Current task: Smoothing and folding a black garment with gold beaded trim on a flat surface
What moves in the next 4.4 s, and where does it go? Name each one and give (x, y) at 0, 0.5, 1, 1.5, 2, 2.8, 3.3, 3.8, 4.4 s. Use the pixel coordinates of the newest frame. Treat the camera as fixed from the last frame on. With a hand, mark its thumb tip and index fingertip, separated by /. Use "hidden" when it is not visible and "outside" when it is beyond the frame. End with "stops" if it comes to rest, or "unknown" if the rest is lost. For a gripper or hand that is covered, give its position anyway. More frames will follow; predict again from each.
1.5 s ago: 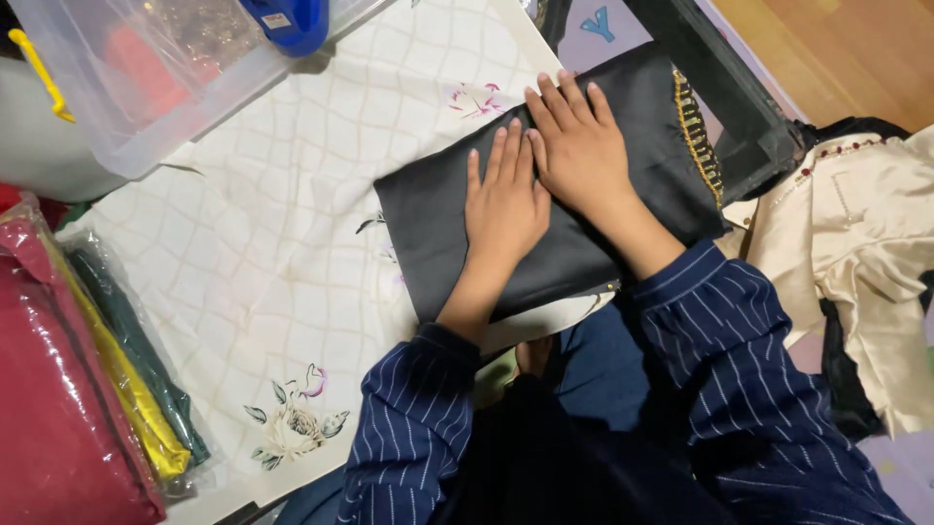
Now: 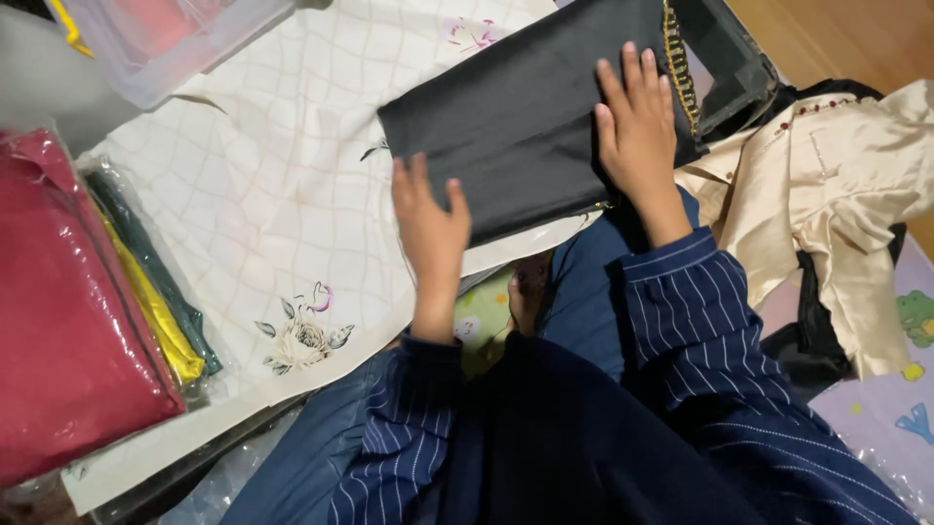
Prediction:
folded black garment with gold beaded trim: (537, 120) (567, 116) (582, 106) (579, 100) (511, 45) (509, 66) (522, 51) (534, 37) (524, 49)
left hand: (453, 186)/(419, 158) (458, 178)/(439, 191) (495, 176)/(464, 178) (500, 170)/(474, 158) (475, 186)/(450, 154) outside outside outside (492, 85)/(469, 36)
right hand: (600, 106)/(604, 60) (555, 198)/(536, 216) (573, 195)/(527, 230) (631, 159)/(568, 170) outside (575, 13)/(603, 10) outside outside (535, 73)/(542, 26)

